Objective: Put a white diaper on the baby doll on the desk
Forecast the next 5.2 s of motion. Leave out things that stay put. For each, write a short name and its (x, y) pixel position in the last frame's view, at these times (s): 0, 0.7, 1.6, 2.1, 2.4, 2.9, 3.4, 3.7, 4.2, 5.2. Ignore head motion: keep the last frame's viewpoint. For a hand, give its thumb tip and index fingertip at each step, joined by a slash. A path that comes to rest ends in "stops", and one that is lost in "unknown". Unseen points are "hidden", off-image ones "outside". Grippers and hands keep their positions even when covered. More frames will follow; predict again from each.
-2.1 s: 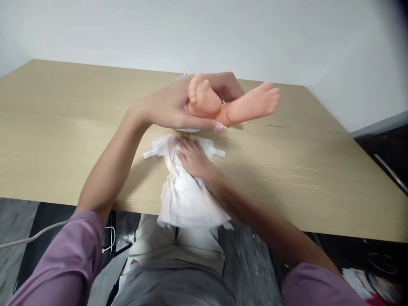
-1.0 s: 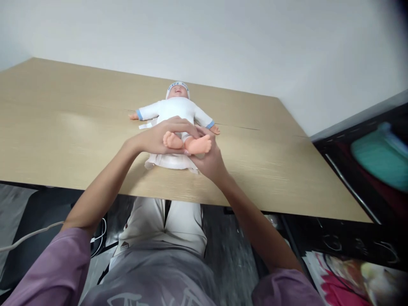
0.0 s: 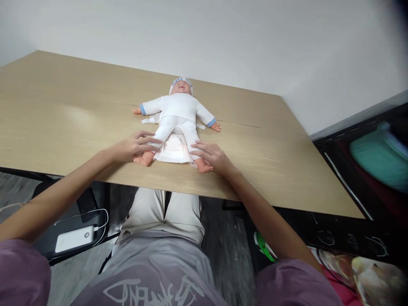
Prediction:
white diaper with orange print: (174, 146) (172, 146) (182, 113) (180, 111) (180, 111) (176, 116) (180, 127) (180, 129) (180, 131) (182, 128)
left hand: (146, 156)/(160, 152) (159, 162)/(161, 153) (178, 96)/(170, 103) (174, 99)/(171, 103) (174, 99)/(172, 104) (173, 103)/(170, 112) (198, 113)/(197, 113) (196, 127)/(195, 119) (194, 132)/(197, 118) (194, 132)/(199, 114)
right hand: (202, 155)/(190, 154) (183, 167)/(183, 151) (194, 102)/(192, 109) (203, 103)/(204, 102) (190, 98)/(188, 94) (187, 112)/(181, 103) (201, 131)/(203, 131) (199, 131)/(205, 132) (197, 132)/(205, 134) (196, 113)/(198, 123)

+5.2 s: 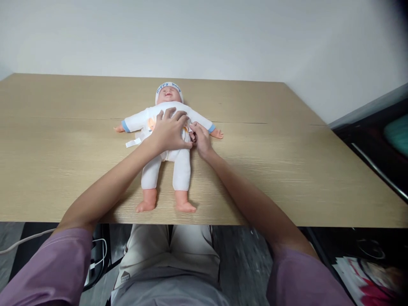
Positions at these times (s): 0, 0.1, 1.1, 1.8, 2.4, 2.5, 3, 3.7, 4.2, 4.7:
white diaper with orange print: (170, 150) (170, 150) (169, 150) (169, 149) (165, 139) (163, 139) (167, 147) (166, 147) (168, 143) (169, 143)
left hand: (189, 144)/(192, 121) (189, 143)/(192, 122) (189, 142)/(192, 121) (190, 137)/(194, 105) (146, 127)/(147, 124) (149, 128)/(148, 123) (142, 133)/(135, 135) (144, 130)/(135, 126) (161, 123)/(154, 119) (156, 119)/(157, 117)
right hand: (189, 122)/(193, 132) (187, 123)/(192, 132) (190, 132)/(185, 128) (186, 137)/(178, 124) (177, 128)/(172, 118) (166, 125)/(161, 119) (148, 135)/(146, 131) (152, 136)/(144, 120) (147, 132)/(144, 108) (151, 129)/(168, 129)

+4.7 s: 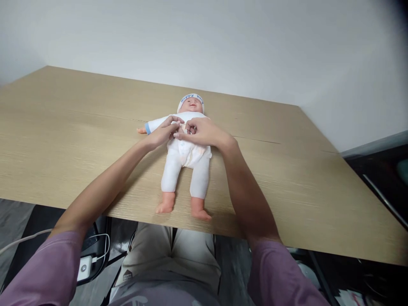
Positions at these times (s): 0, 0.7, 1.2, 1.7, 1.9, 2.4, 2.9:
left hand: (180, 125)/(181, 124) (179, 128)/(176, 122) (182, 134)/(179, 139) (184, 165)/(177, 161) (185, 164)/(177, 166) (182, 159)/(180, 159) (181, 162)/(177, 161)
right hand: (175, 135)/(191, 137) (185, 130)/(195, 135) (191, 156)/(196, 158) (193, 171)/(193, 166) (189, 168)/(190, 168) (190, 168)/(190, 164) (188, 168)/(192, 164)

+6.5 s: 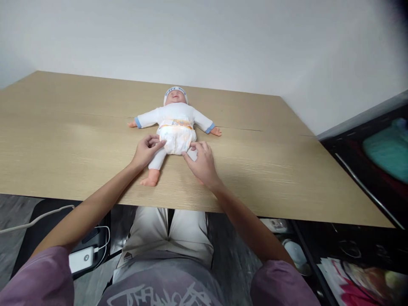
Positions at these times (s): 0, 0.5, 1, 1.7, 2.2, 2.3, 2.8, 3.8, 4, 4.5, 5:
baby doll in white outfit: (175, 126) (175, 126) (175, 126) (176, 125) (177, 126) (179, 127) (195, 275) (173, 260) (174, 265) (175, 258) (174, 260)
white diaper with orange print: (176, 138) (176, 137) (176, 137) (177, 138) (177, 138) (181, 140) (217, 295) (187, 267) (188, 272) (191, 269) (191, 277)
left hand: (167, 141)/(161, 140) (162, 124)/(154, 130) (160, 129)/(157, 130) (150, 125)/(141, 116) (159, 123)/(152, 123) (160, 125)/(152, 124) (137, 296)/(143, 276) outside/(121, 289) (160, 288)/(165, 278) (185, 268)/(184, 257) (184, 270)/(183, 263)
right hand: (185, 152)/(187, 148) (200, 122)/(201, 130) (196, 125)/(197, 133) (202, 127)/(207, 122) (196, 129)/(196, 126) (199, 130)/(198, 127) (228, 235)/(215, 216) (190, 241)/(187, 239) (190, 235)/(188, 239) (190, 228)/(183, 221) (183, 243)/(178, 244)

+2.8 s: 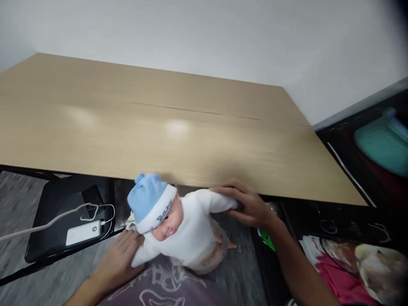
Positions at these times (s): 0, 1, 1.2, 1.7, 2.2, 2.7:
baby doll in white outfit: (191, 234) (173, 225) stops
white diaper with orange print: (209, 251) (184, 234) (185, 235) (188, 234) (188, 240) (207, 248)
left hand: (141, 254)/(147, 240) (126, 265)/(128, 249) (162, 242)/(166, 236) (183, 233)/(182, 225) (182, 233)/(181, 229) (166, 277)/(170, 274)
right hand: (222, 205)/(211, 188) (188, 213)/(185, 212) (188, 209)/(186, 213) (188, 204)/(183, 198) (182, 215)/(177, 216) (209, 232)/(209, 249)

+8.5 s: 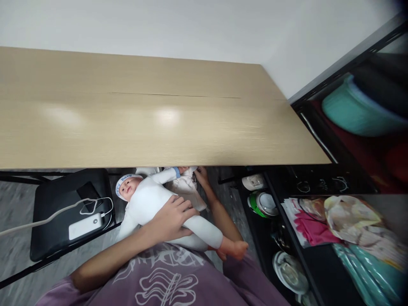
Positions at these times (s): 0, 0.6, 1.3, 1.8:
left hand: (193, 231)/(196, 215) (193, 231)/(197, 215) (194, 233)/(199, 218) (170, 232)/(173, 217)

